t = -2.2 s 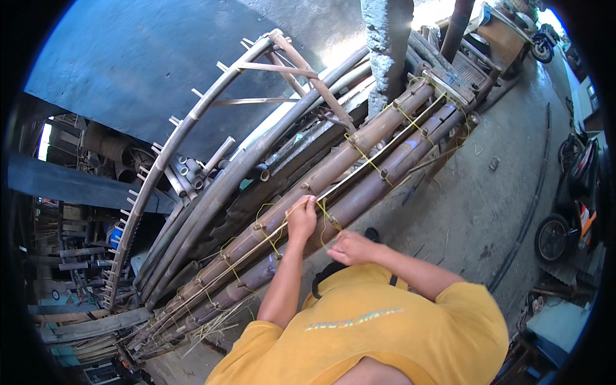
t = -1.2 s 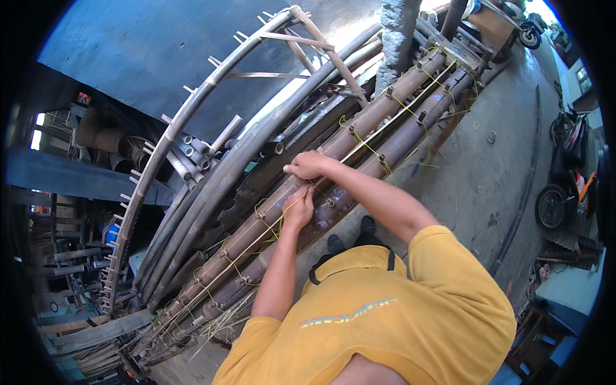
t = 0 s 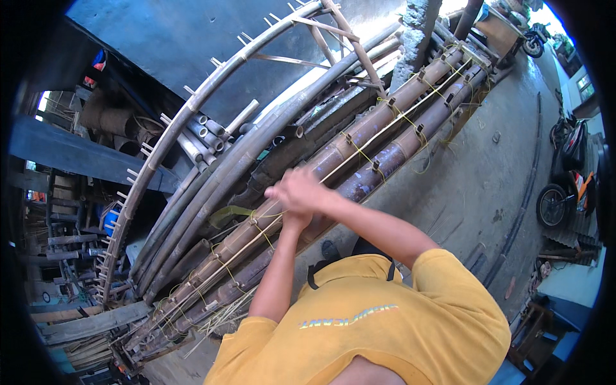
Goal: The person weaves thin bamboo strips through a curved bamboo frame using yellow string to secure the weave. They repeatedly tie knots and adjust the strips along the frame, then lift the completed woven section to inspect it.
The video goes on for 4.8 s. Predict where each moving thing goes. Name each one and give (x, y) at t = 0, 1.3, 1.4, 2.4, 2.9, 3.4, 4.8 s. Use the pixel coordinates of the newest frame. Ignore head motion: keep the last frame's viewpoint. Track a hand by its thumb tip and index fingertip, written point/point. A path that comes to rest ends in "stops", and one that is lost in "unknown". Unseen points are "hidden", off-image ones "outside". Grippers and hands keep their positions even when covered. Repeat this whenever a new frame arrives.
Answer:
yellow string: (274, 207) (308, 196) stops
yellow string: (262, 231) (252, 231) (246, 227) (265, 234) stops
left hand: (311, 193)/(308, 193) (270, 235)/(267, 227) (266, 233)/(263, 224) (224, 212)/(224, 207) (233, 255)/(234, 250) (212, 242)/(219, 241) (200, 283)/(205, 280)
right hand: (272, 191)/(285, 193) (238, 242)/(242, 246) (232, 235)/(242, 234) (251, 301)/(250, 296) (201, 249)/(217, 242) (238, 303)/(249, 304) (212, 325)/(223, 325)

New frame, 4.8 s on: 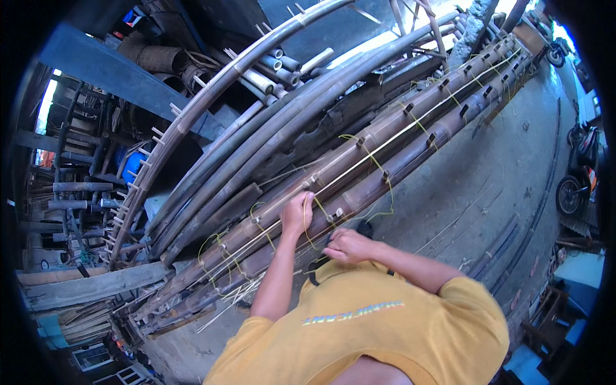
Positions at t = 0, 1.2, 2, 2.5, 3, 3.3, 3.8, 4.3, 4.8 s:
yellow string: (265, 234) (249, 229) (267, 235) stops
yellow string: (231, 258) (231, 258) (231, 258) (231, 258) (231, 257) (215, 255) (236, 266) (234, 260) (234, 260)
yellow string: hidden (203, 284) (203, 284) (203, 284) (203, 284) (203, 284) (203, 284) (203, 284) (185, 277)
left hand: (311, 193)/(311, 194) (270, 226)/(272, 218) (236, 205)/(228, 190) (195, 229)/(190, 222) (203, 244)/(198, 241) (242, 255)/(242, 250) (232, 246)/(238, 246) (201, 235)/(202, 229) (219, 271)/(220, 264)
right hand: (325, 252)/(338, 252) (238, 208)/(250, 212) (277, 279)/(281, 276) (255, 294)/(257, 290) (262, 273)/(258, 276) (202, 263)/(211, 260) (243, 293)/(256, 295) (223, 311)/(222, 301) (187, 259)/(197, 252)

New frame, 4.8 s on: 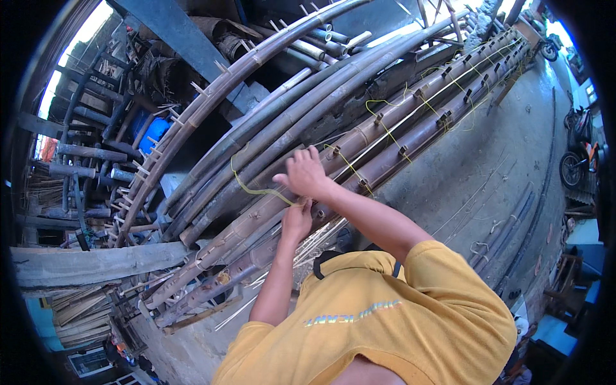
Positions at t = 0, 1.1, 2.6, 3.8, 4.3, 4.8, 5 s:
thin bamboo strip: hidden (479, 228) (488, 222) (506, 79) (497, 60) (533, 38) (526, 32)
left hand: (308, 202)/(307, 196) (434, 144)/(432, 136) (440, 243)/(439, 239) (414, 112)/(404, 115) (449, 65)/(439, 61) (506, 39)/(502, 37) (501, 41)/(498, 40)
right hand: (275, 179)/(283, 175) (439, 204)/(434, 209) (464, 234)/(464, 237) (459, 93)/(452, 94) (519, 131)/(515, 135) (528, 98)/(524, 99) (532, 95)/(529, 96)

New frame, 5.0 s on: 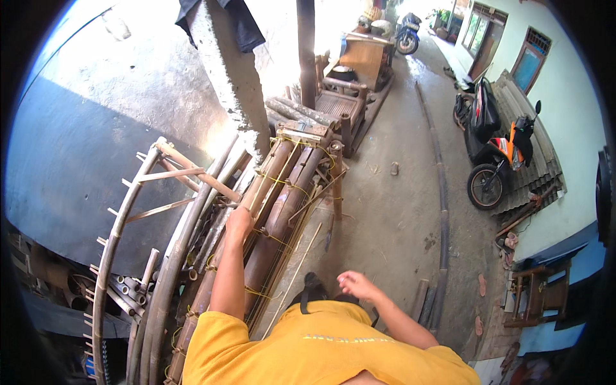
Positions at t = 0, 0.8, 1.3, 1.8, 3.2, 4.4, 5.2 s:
thin bamboo strip: (229, 241) (254, 176) (248, 182) (240, 189) (240, 189) (216, 256) (205, 316)
yellow string: (279, 181) (279, 181) (279, 181) (279, 181) (292, 164) (292, 141) (292, 141)
yellow string: (269, 236) (273, 184) (273, 183) (276, 191) (278, 182) stops
yellow string: hidden (248, 210) (248, 210) hidden hidden (258, 232) (249, 229)
left hand: (250, 215)/(247, 215) (274, 192)/(270, 194) (273, 193)/(271, 196) (240, 175)/(240, 181) (255, 144)/(252, 147) (246, 231)/(247, 235) (231, 282)/(225, 281)
right hand: (340, 279)/(337, 279) (299, 172)/(293, 174) (254, 174)/(263, 183) (306, 200)/(313, 203) (309, 192)/(312, 198) (273, 262)/(285, 261) (226, 281)/(225, 289)

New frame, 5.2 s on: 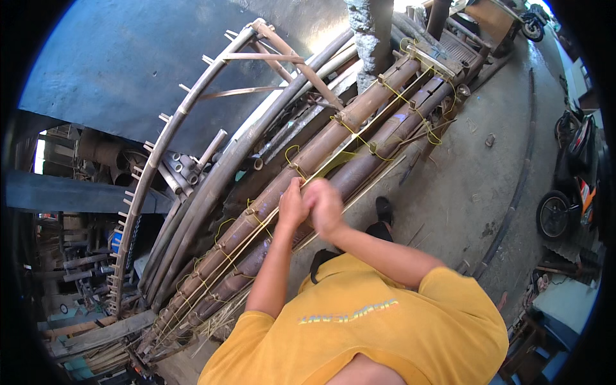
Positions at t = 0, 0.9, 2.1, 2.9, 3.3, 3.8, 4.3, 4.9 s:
thin bamboo strip: (269, 219) (289, 195) (289, 195) (241, 247) (243, 243) (239, 246) (226, 259) (201, 283)
yellow string: (229, 260) (229, 260) (229, 260) (222, 274) (211, 263) (231, 266) (230, 257) (230, 257)
yellow string: hidden hidden hidden (199, 291) (199, 291) (199, 291) (199, 291) (183, 297)
left hand: (309, 188)/(301, 184) (279, 143)/(280, 143) (244, 198)/(251, 197) (237, 254)/(235, 250) (236, 249)/(234, 247) (230, 251)/(233, 248) (204, 228)/(205, 221) (210, 273)/(213, 266)
right hand: (310, 187)/(304, 195) (311, 246)/(315, 245) (275, 263)/(287, 264) (205, 278)/(203, 281) (198, 267)/(208, 262) (246, 295)/(255, 293) (233, 313)/(235, 310) (181, 263)/(195, 262)

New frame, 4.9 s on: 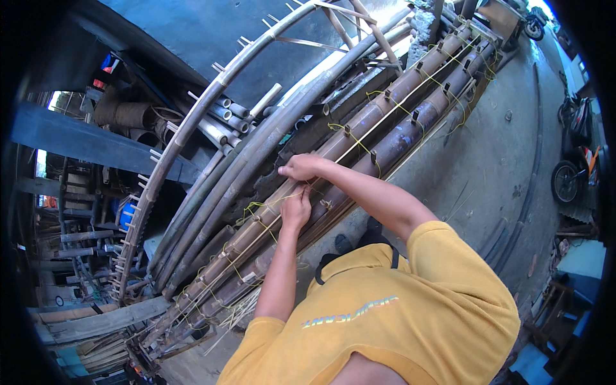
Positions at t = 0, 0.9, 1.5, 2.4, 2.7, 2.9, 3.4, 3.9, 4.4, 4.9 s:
thin bamboo strip: (287, 210) (287, 212) (273, 227) (257, 243) (258, 245) (275, 226) (267, 238) (267, 238) (252, 252) (235, 269)
yellow string: (296, 193) (289, 203) (289, 203) (289, 203) hidden hidden hidden hidden hidden hidden
yellow string: hidden hidden (248, 238) (310, 198) stops
yellow string: hidden hidden (231, 273) (231, 273) (214, 282) (223, 274) (232, 274) stops
yellow string: hidden hidden hidden hidden hidden hidden hidden (221, 288) (207, 284) (215, 289)
left hand: (306, 189)/(304, 186) (256, 195)/(254, 192) (267, 230)/(270, 227) (224, 247)/(223, 242) (240, 266)/(239, 260) (239, 262)/(241, 256) (214, 239)/(221, 236) (208, 277)/(206, 270) (217, 285)/(222, 280) (195, 258)/(201, 256)
right hand: (274, 169)/(289, 173) (291, 261)/(287, 267) (232, 218)/(246, 227) (259, 291)/(257, 294) (204, 289)/(213, 288) (210, 258)/(222, 248) (253, 305)/(264, 303) (236, 310)/(233, 307) (184, 278)/(196, 281) (222, 325)/(232, 325)

